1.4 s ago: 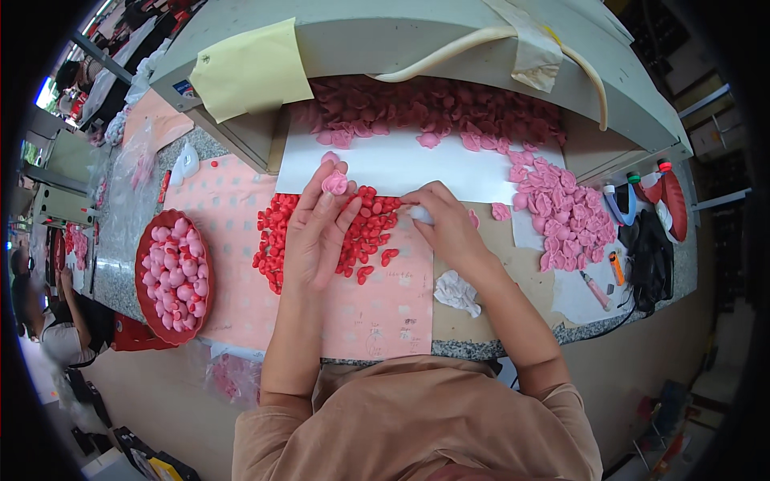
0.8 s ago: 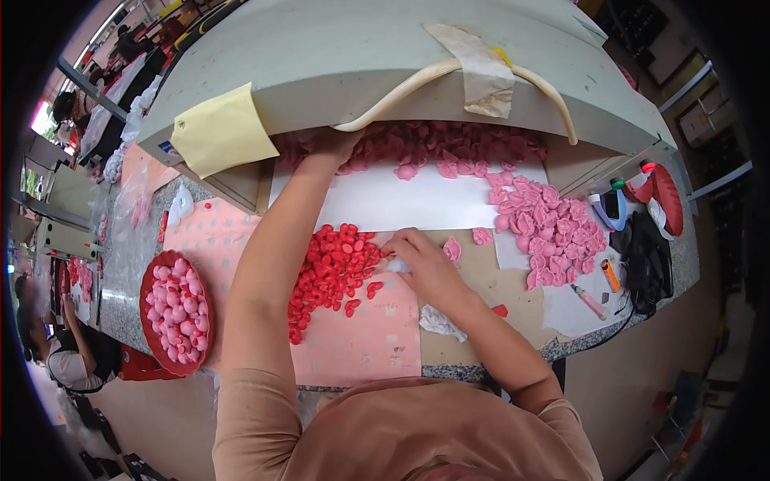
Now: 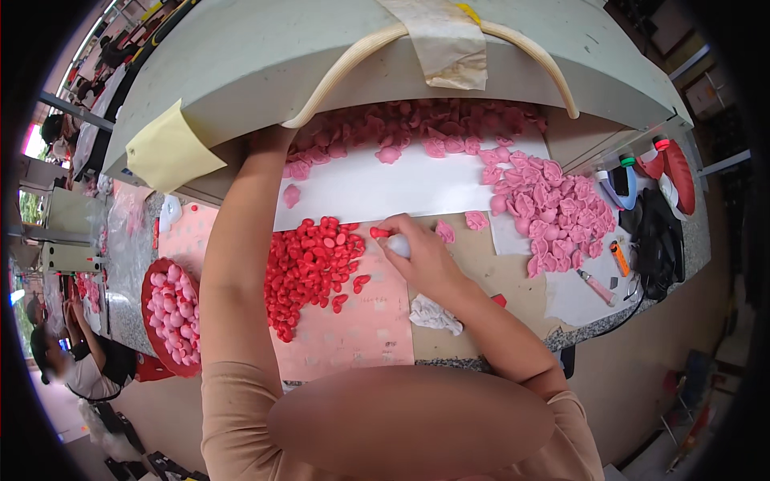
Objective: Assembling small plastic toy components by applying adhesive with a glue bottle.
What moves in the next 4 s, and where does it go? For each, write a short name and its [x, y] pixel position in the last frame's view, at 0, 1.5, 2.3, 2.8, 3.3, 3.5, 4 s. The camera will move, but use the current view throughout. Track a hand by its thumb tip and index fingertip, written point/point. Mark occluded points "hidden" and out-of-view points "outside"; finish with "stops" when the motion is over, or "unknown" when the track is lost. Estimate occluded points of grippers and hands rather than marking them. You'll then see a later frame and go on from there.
translucent glue bottle: [397, 245] [425, 251] [422, 253] [421, 255] [424, 275] [432, 257] [447, 237]
red plastic toy feet: [380, 232] [390, 251] [394, 257] [396, 256] [409, 256] [357, 242] [371, 254]
pink plastic half shell: hidden [378, 241] [387, 247] [388, 253] [401, 250] [345, 230] [381, 244]
left hand: [316, 87]/[305, 67] [377, 247]/[378, 228] [379, 252]/[384, 244] [379, 253]/[391, 244] [393, 269]/[394, 234] [344, 246]/[349, 217] [352, 248]/[376, 227]
right hand: [387, 250]/[389, 232] [396, 259]/[391, 241] [393, 261]/[384, 249] [395, 259]/[386, 250] [416, 249]/[398, 251] [418, 244]/[407, 242] [451, 241]/[453, 228]

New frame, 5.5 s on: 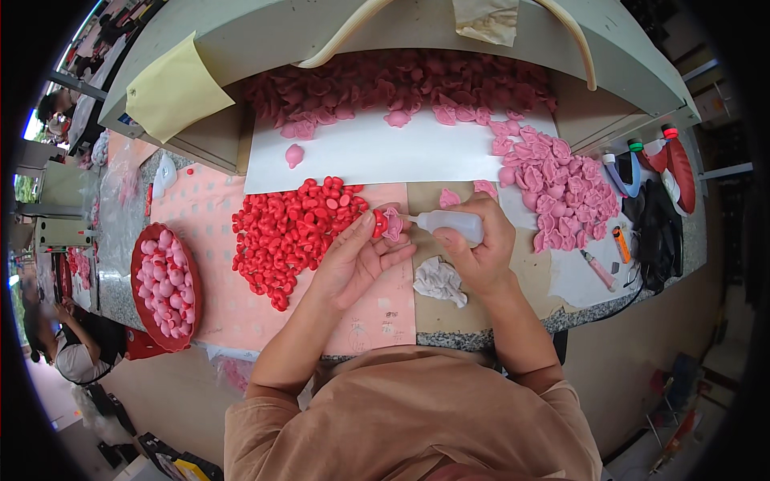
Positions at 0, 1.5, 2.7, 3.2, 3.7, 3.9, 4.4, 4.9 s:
translucent glue bottle: [452, 226] [452, 227] [451, 229] [449, 230] [449, 231] [446, 233] [442, 239] [438, 242]
pink plastic half shell: [392, 222] [392, 222] [380, 207] stops
left hand: [365, 215]/[395, 208] [364, 215]/[394, 211] [359, 216]/[371, 191] stops
right hand: [434, 232]/[453, 214] [431, 233]/[453, 214] [427, 236]/[449, 218] [426, 236]/[448, 218] [426, 236]/[448, 218] [418, 244]/[444, 220] [412, 252]/[442, 225] [411, 253]/[436, 228]

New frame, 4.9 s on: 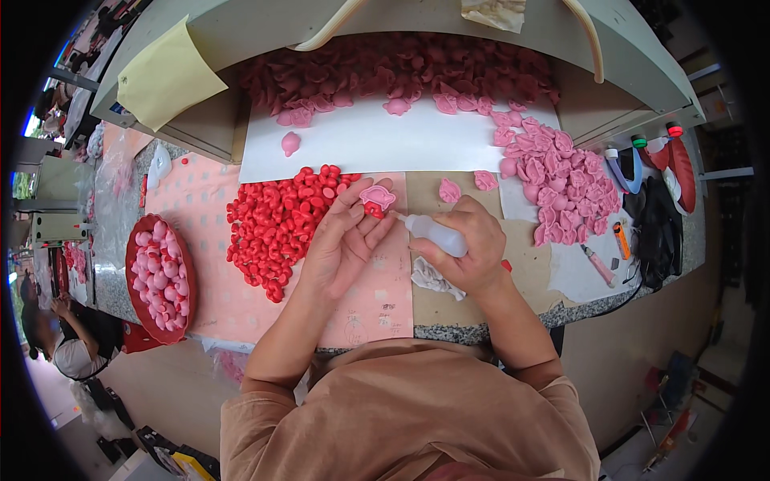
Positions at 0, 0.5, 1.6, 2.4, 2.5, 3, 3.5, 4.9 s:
translucent glue bottle: [438, 233] [453, 225] [586, 250] [544, 235] [549, 243] [547, 244] [540, 243] [461, 239]
red plastic toy feet: [374, 209] [383, 212] [374, 217] [378, 219] [379, 220] [394, 227] stops
pink plastic half shell: [378, 196] [387, 197] [386, 209] [390, 212] [392, 213] [406, 221] [411, 221] [404, 217]
pink domed plastic half shell: hidden hidden [543, 236] [525, 223] [528, 226] [518, 238] [502, 227] [415, 220]
left hand: [357, 208]/[368, 180] [364, 208]/[380, 183] [357, 209]/[382, 192] [361, 210]/[387, 195] [362, 210]/[389, 196] [378, 219]/[402, 205] [382, 222]/[404, 208] [381, 221]/[401, 199]
right hand: [410, 244]/[436, 219] [433, 232]/[452, 211] [562, 237]/[573, 231] [523, 238]/[533, 235] [530, 243]/[539, 239] [523, 245]/[528, 227] [511, 238]/[513, 222] [425, 241]/[421, 207]

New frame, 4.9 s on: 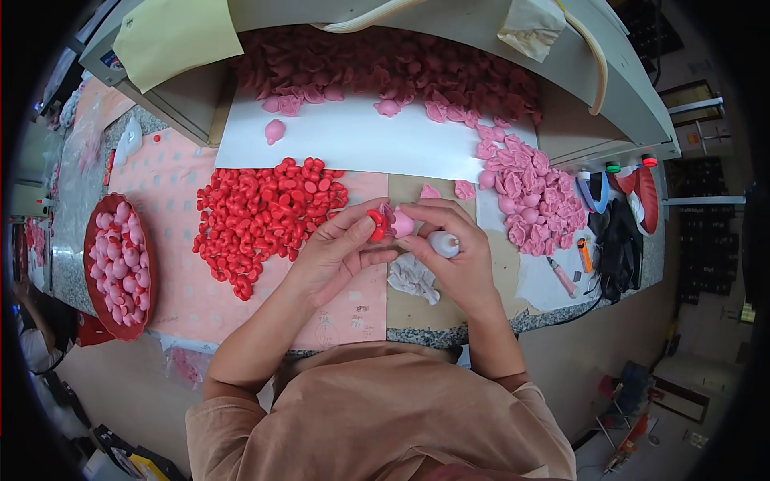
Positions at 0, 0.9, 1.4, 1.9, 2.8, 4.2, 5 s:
translucent glue bottle: [444, 244] [446, 243] [437, 239] [425, 252] [435, 245] [426, 250] [420, 254]
red plastic toy feet: [375, 225] [384, 236] [385, 240] [373, 238] [391, 248] [384, 258] [372, 242]
pink plastic half shell: [386, 219] [395, 228] [397, 234] [390, 237] [399, 241] [392, 251] [387, 238]
pink domed plastic half shell: [402, 222] [402, 231] [401, 238] [391, 242] [400, 247] [394, 256] [388, 243]
left hand: [364, 220]/[383, 201] [372, 231]/[390, 214] [375, 239]/[383, 227] [386, 253]/[390, 231] [368, 239]/[375, 233] [371, 258]/[371, 253] [388, 258]/[386, 234]
right hand: [407, 245]/[408, 210] [405, 248]/[407, 209] [400, 252]/[395, 227] [392, 254]/[397, 221] [406, 257]/[389, 235] [396, 264]/[381, 239] [387, 259]/[390, 229]

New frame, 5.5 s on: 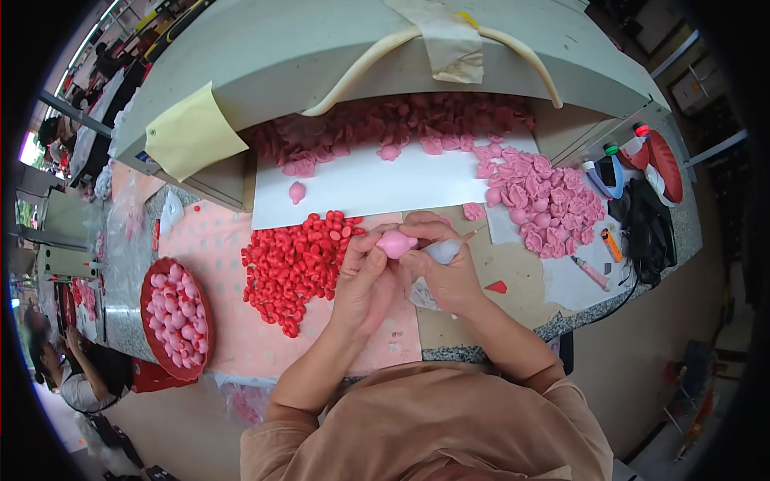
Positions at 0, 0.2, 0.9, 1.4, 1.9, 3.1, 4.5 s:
translucent glue bottle: [442, 251] [431, 255] [438, 254] [427, 263] [426, 263] [389, 268] [424, 287]
pink plastic half shell: [395, 245] [393, 252] [394, 253] [397, 251] [395, 254] [378, 241] [421, 236]
pink domed plastic half shell: [395, 243] [393, 250] [394, 251] [397, 249] [395, 252] [379, 240] [422, 235]
left hand: [374, 256]/[374, 239] [372, 258]/[373, 241] [372, 258]/[375, 241] [375, 260]/[376, 243] [375, 261]/[376, 246] [358, 253]/[363, 247] [396, 247]/[400, 239]
right hand: [404, 266]/[404, 236] [403, 263]/[401, 235] [406, 261]/[407, 243] [392, 271]/[388, 238] [391, 271]/[390, 241] [401, 240]/[380, 211] [449, 236]/[433, 214]

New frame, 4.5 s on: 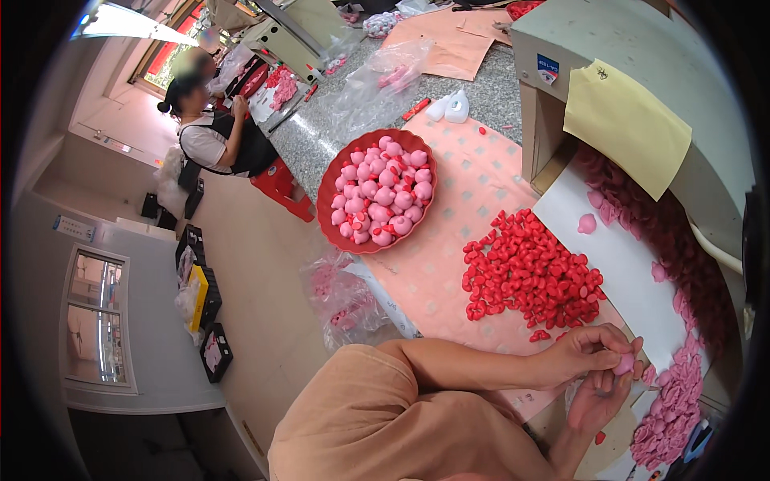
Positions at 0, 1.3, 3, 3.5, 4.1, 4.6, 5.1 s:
translucent glue bottle: [577, 390] [576, 391] [619, 380] [633, 376] [625, 382] [634, 397] [637, 392]
pink plastic half shell: [622, 363] [622, 366] [614, 350] [613, 325] [560, 262] hidden hidden
pink domed plastic half shell: [623, 363] [623, 366] [615, 348] [612, 324] [562, 262] hidden hidden
left hand: [613, 359]/[619, 356] [612, 361]/[619, 358] [605, 350]/[618, 337] [605, 313]/[619, 308] [553, 260]/[556, 230] [380, 161]/[374, 146] [667, 215]/[668, 191]
right hand: [629, 380]/[635, 351] [627, 395]/[636, 359] [603, 361]/[625, 344] [642, 358]/[641, 342] [651, 366]/[643, 358] [662, 392]/[649, 374] [665, 395]/[650, 372]

